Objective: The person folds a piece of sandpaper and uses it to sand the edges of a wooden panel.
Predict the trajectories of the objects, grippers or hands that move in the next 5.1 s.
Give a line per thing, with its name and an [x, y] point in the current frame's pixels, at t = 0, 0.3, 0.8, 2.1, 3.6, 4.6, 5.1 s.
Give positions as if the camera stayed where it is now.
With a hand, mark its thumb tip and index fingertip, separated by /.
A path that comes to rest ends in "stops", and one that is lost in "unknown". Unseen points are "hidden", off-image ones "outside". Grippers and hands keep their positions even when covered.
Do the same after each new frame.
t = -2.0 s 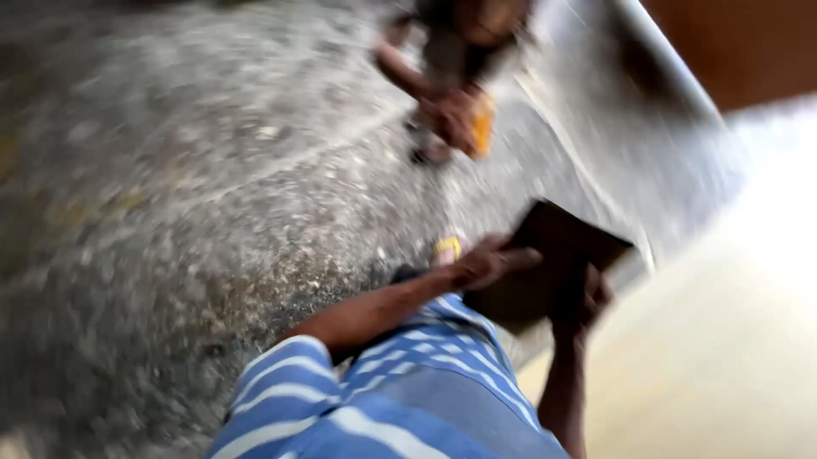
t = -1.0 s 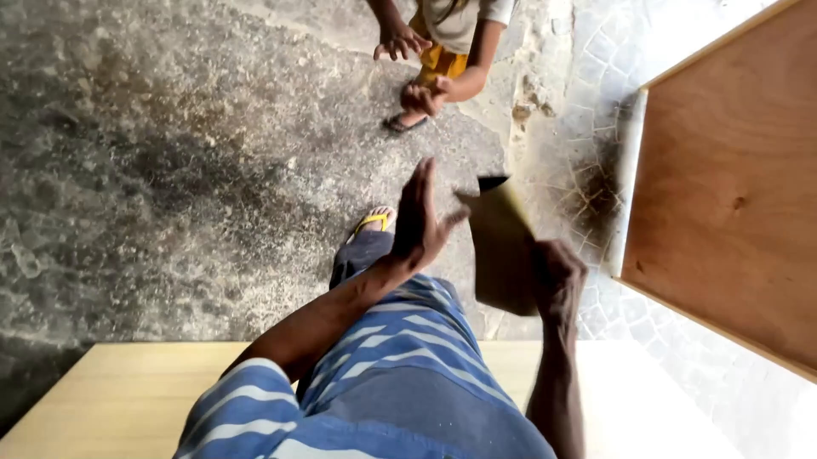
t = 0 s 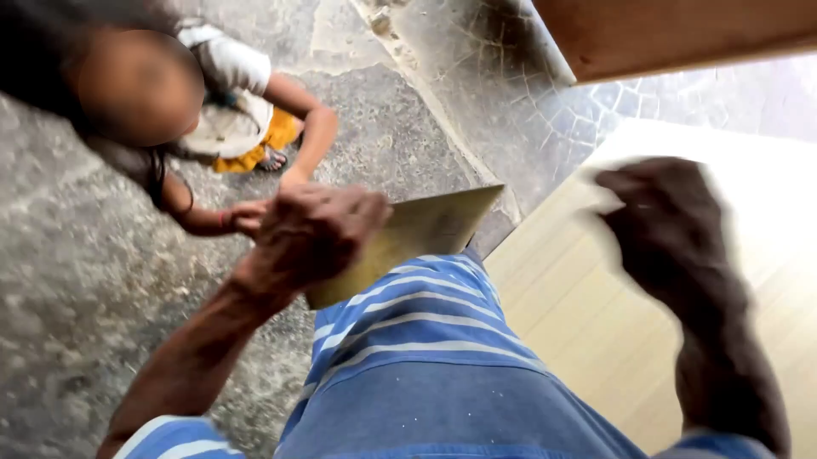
black sandpaper sheet with tan backing: [408, 240] [529, 279] [653, 233] outside [148, 3] outside outside
left hand: [384, 200]/[360, 220] [479, 232]/[454, 252] [628, 192]/[616, 194] outside [127, 27]/[123, 33] outside outside
right hand: [587, 203]/[599, 180] [553, 258]/[574, 269] [739, 235]/[721, 250] outside outside outside outside

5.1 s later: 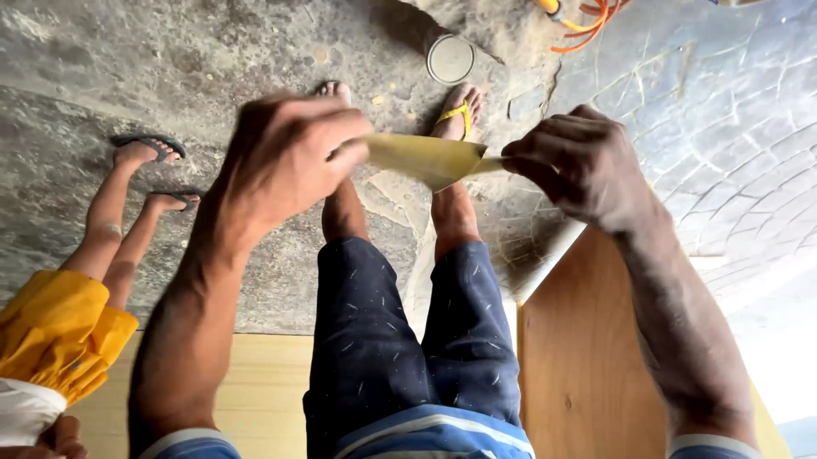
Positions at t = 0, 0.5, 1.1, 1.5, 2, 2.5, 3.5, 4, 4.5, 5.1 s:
black sandpaper sheet with tan backing: [428, 158] [539, 168] [485, 177] [457, 193] [368, 156] [380, 159] [383, 151] [324, 160] [346, 130] [301, 114]
left hand: [361, 127]/[358, 141] [516, 47]/[448, 28] [449, 105]/[446, 36] [479, 106]/[484, 110] [346, 106]/[330, 118] [352, 128]/[327, 129] [296, 108]/[282, 134] [255, 145]/[256, 155] [236, 168]/[250, 164] [204, 132]/[229, 137]
right hand: [502, 163]/[507, 157] [549, 250]/[546, 253] [550, 157]/[561, 157] [483, 144]/[484, 141] [459, 138]/[469, 145] [482, 110]/[498, 112] [474, 94]/[478, 101] unknown

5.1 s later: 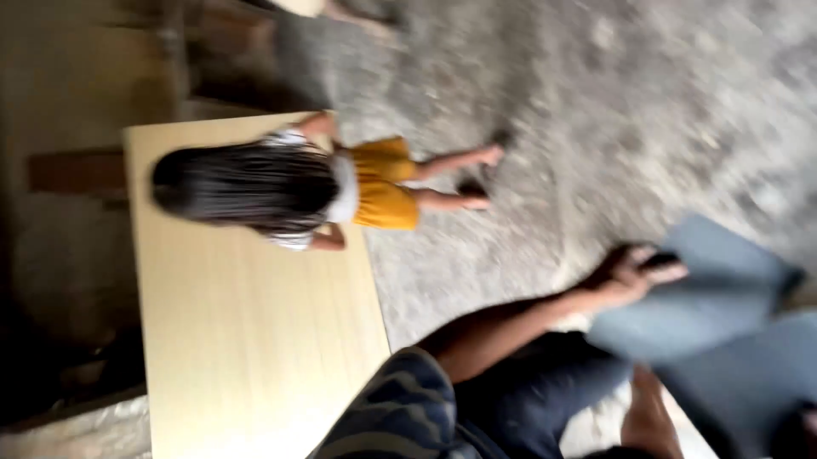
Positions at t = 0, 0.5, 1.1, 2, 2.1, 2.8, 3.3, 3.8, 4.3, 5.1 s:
black sandpaper sheet with tan backing: [728, 331] [749, 354] [785, 409] outside outside outside outside outside hidden hidden
left hand: [686, 268]/[676, 277] [693, 308]/[704, 256] [731, 331]/[693, 316] unknown
right hand: [762, 360]/[789, 333] [807, 413]/outside outside outside outside outside outside unknown

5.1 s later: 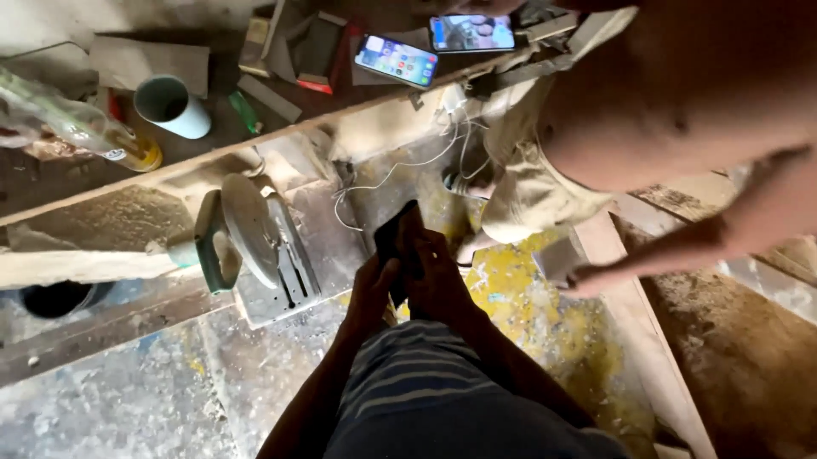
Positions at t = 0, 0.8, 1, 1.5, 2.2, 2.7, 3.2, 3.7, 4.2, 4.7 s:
black sandpaper sheet with tan backing: [400, 245] [375, 173] [352, 184] [354, 208] [386, 221] [383, 217] [377, 215] [379, 197] [359, 171] [339, 180]
left hand: [394, 257]/[398, 268] [379, 167]/[371, 172] [349, 171]/[343, 186] [360, 184]/[354, 213] [357, 202]/[351, 187] [338, 199]/[327, 197] [338, 191]/[342, 186] [341, 172]/[350, 169] [334, 164]/[337, 157] [336, 184]/[329, 168]
right hand: [400, 274]/[409, 240] [394, 145]/[395, 113] [372, 166]/[377, 131] [352, 187]/[368, 166] [375, 191]/[382, 179] [374, 195]/[378, 179] [370, 194]/[375, 176] [359, 171]/[357, 153] [365, 179]/[378, 172] [359, 196]/[365, 192]

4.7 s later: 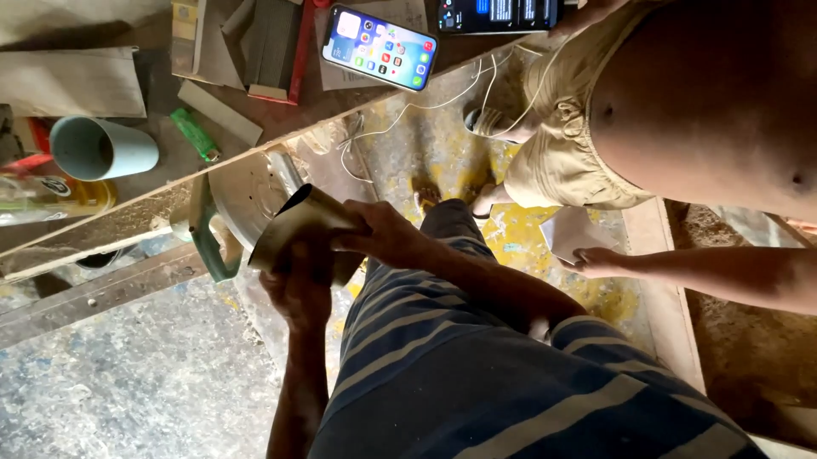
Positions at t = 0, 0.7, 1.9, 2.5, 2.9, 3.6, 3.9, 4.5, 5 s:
black sandpaper sheet with tan backing: [306, 232] [319, 235] [356, 272] [353, 282] [358, 322] [370, 360] [352, 336] [349, 366] [355, 407]
left hand: [302, 240]/[289, 232] [307, 235]/[311, 230] [356, 266]/[351, 276] [351, 289]/[351, 289] [353, 327]/[347, 334] [306, 373]/[309, 370] [341, 340]/[330, 351] [280, 390]/[283, 376] [312, 414]/[324, 405]
right hand: [333, 244]/[342, 231] [351, 225]/[354, 218] [351, 271]/[367, 266] [356, 281]/[361, 277] [362, 315]/[381, 320] [411, 338]/[428, 345] [356, 342]/[360, 344] [394, 360]/[396, 355] [368, 407]/[402, 402]

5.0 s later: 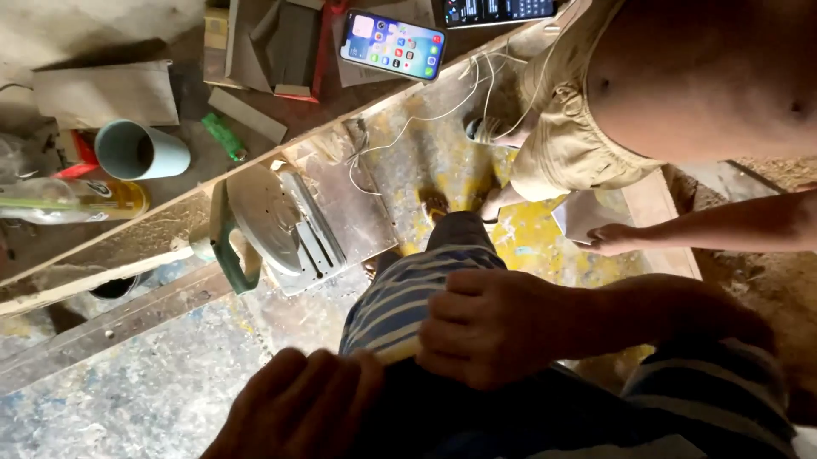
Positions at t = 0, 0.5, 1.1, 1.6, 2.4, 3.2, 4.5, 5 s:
black sandpaper sheet with tan backing: [400, 351] [391, 297] [402, 340] [377, 307] [393, 322] [402, 286] [405, 295] [400, 305]
left hand: [359, 358]/[369, 353] [389, 324]/[379, 300] [378, 361]/[375, 358] [366, 344]/[366, 334] [379, 355]/[380, 343] [352, 353]/[353, 342] [385, 327]/[386, 317] [351, 339]/[362, 327]
right hand: [413, 347]/[444, 348] [396, 304]/[428, 307] [429, 363]/[435, 355] [397, 342]/[399, 307] [407, 334]/[435, 331] [408, 320]/[412, 313] [429, 320]/[426, 312] [452, 309]/[455, 306]

